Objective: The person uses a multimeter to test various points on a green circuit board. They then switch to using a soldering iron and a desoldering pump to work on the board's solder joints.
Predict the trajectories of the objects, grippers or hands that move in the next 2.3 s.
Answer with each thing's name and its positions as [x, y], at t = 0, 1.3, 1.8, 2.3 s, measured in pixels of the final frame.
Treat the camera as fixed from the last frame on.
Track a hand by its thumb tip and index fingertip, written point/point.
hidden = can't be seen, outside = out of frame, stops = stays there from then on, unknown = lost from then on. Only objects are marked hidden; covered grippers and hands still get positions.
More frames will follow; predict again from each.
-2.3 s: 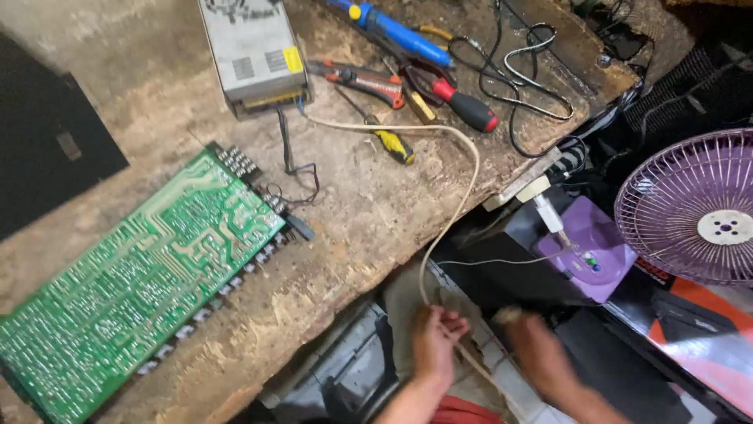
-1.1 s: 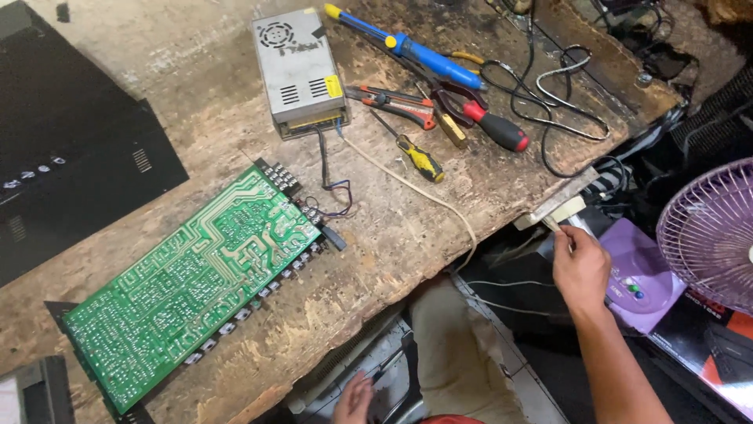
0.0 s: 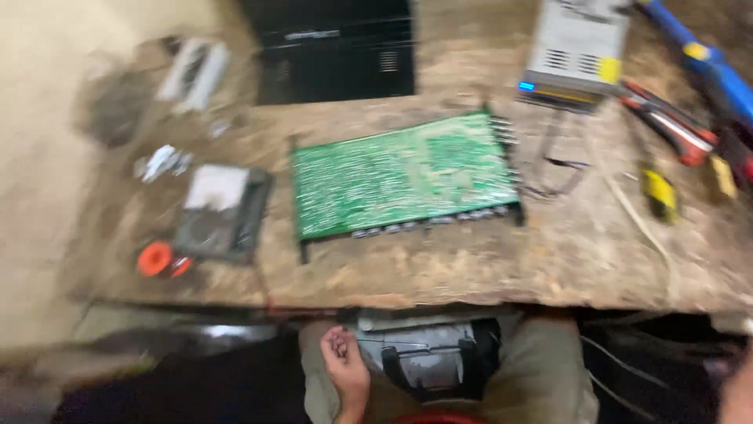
grey analog multimeter: [222, 213] [222, 213] [235, 211] [244, 218]
red test probe with lead: hidden [362, 385] [434, 392] [476, 396]
black test probe with lead: hidden [372, 401] [431, 387] [463, 379]
left hand: [348, 337]/[341, 332] [331, 389]/[354, 394] [164, 256]/[145, 250] [201, 249]/[189, 251]
right hand: [724, 320]/[724, 321] [386, 388]/[373, 371] unknown

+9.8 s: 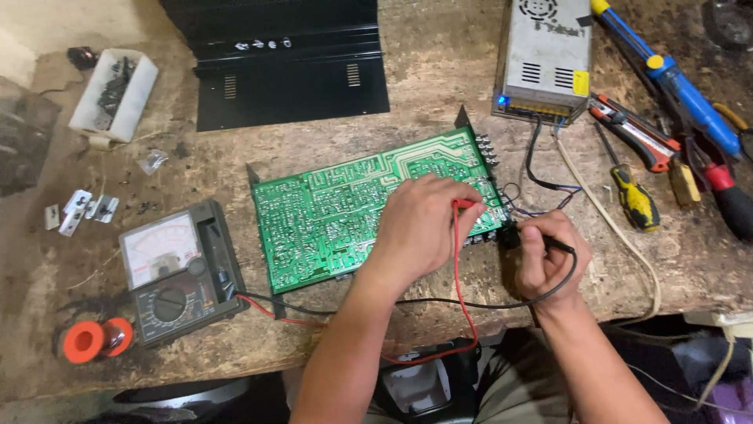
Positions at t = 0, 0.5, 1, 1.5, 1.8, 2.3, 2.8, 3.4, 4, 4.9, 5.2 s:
red test probe with lead: [466, 205] [467, 207] [468, 210] [470, 207] [472, 204] [472, 209] [477, 209] [477, 210] [477, 208] [485, 202] [484, 203]
black test probe with lead: [544, 238] [541, 239] [550, 241] [522, 224] [523, 222] [544, 245] [537, 250] [534, 255] [536, 252] [573, 247] [554, 243]
left hand: [474, 208]/[477, 205] [484, 210]/[480, 202] [476, 213]/[474, 215] [478, 214]/[478, 208] [479, 211]/[478, 205] [479, 214]/[480, 214] [495, 214]/[497, 211] [500, 212]/[497, 210] [498, 206]/[497, 204] [509, 201]/[507, 197] [507, 199]/[507, 195]
right hand: [529, 222]/[520, 228] [531, 228]/[522, 230] [535, 230]/[527, 231] [534, 223]/[523, 225] [537, 222]/[524, 221] [526, 229]/[519, 233] [527, 237]/[516, 236] [524, 243]/[513, 237] [524, 239]/[513, 234] [567, 252]/[565, 239] [545, 232]/[537, 228]

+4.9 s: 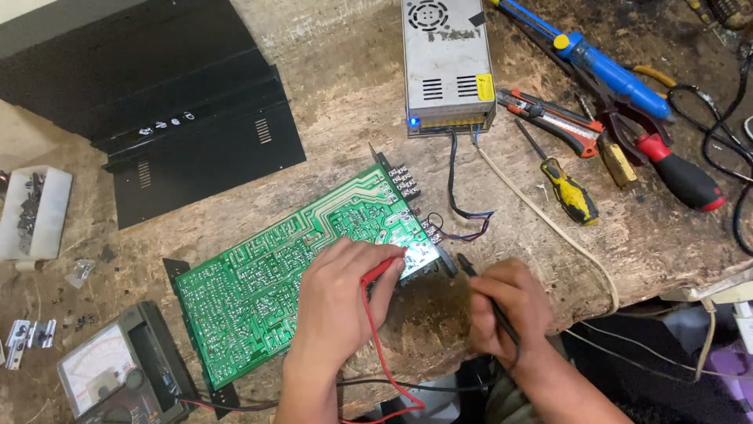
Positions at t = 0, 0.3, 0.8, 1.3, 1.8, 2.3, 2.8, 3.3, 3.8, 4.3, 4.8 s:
red test probe with lead: [379, 270] [378, 271] [373, 273] [371, 280] [372, 271] [371, 270] [381, 273] [392, 273] [392, 273] [404, 274] [398, 278]
black test probe with lead: [485, 292] [464, 294] [454, 296] [456, 297] [458, 298] [458, 297] [459, 298] [474, 292] [454, 281] [467, 279] [480, 287]
left hand: [402, 263]/[403, 256] [401, 261]/[401, 256] [385, 266]/[391, 265] [383, 271]/[390, 264] [384, 265]/[390, 259] [381, 264]/[390, 258] [393, 265]/[398, 257] [394, 273]/[398, 267] [399, 274]/[402, 256] [397, 279]/[399, 270] [393, 281]/[400, 270]
right hand: [478, 301]/[477, 283] [451, 284]/[446, 278] [437, 284]/[431, 282] [437, 284]/[431, 282] [438, 285]/[432, 283] [439, 285]/[433, 282] [437, 285]/[432, 283] [453, 276]/[451, 274] [446, 277]/[446, 272] [452, 276]/[455, 271] [459, 274]/[459, 270]

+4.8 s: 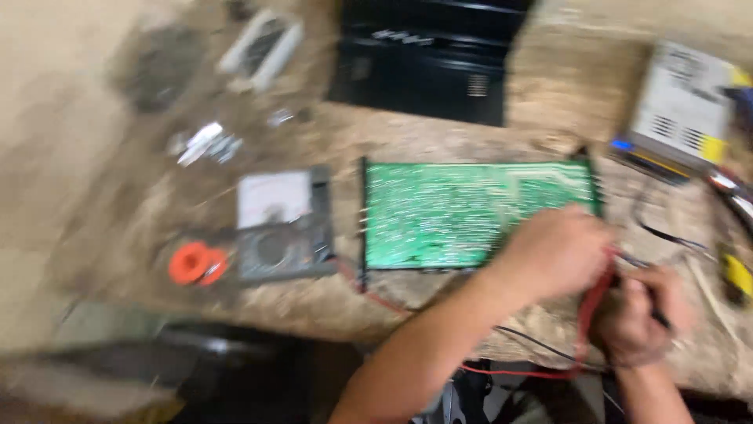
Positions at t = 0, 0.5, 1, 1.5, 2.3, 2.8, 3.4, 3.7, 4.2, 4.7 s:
red test probe with lead: [609, 253] [594, 207] [596, 205] [593, 204] [594, 213] [587, 217] [587, 211] stops
left hand: [607, 253]/[610, 248] [615, 209]/[617, 200] [622, 205]/[616, 204] [619, 206]/[612, 204] [597, 209]/[587, 222] [604, 215]/[595, 218] [607, 210]/[601, 210] stops

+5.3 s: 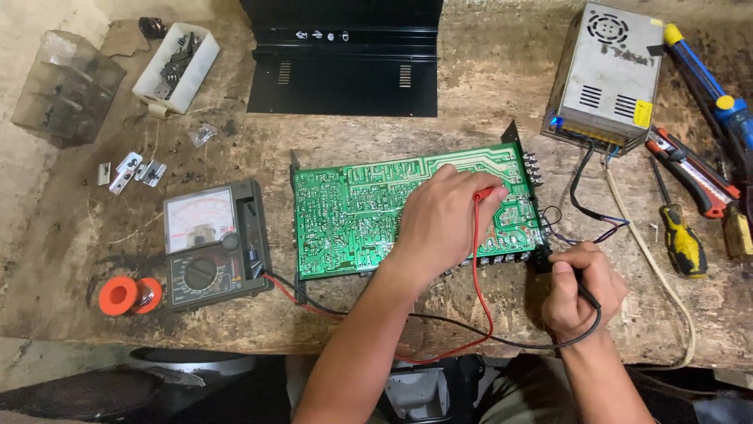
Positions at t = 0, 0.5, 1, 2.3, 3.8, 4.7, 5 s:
red test probe with lead: [484, 193] [486, 194] [488, 195] [482, 193] [489, 201] [471, 185] [473, 186]
left hand: [502, 192]/[500, 189] [506, 194]/[501, 186] [506, 194]/[501, 185] [499, 192]/[499, 187] [497, 200]/[488, 212] [489, 181]/[487, 183] [487, 185]/[484, 191]

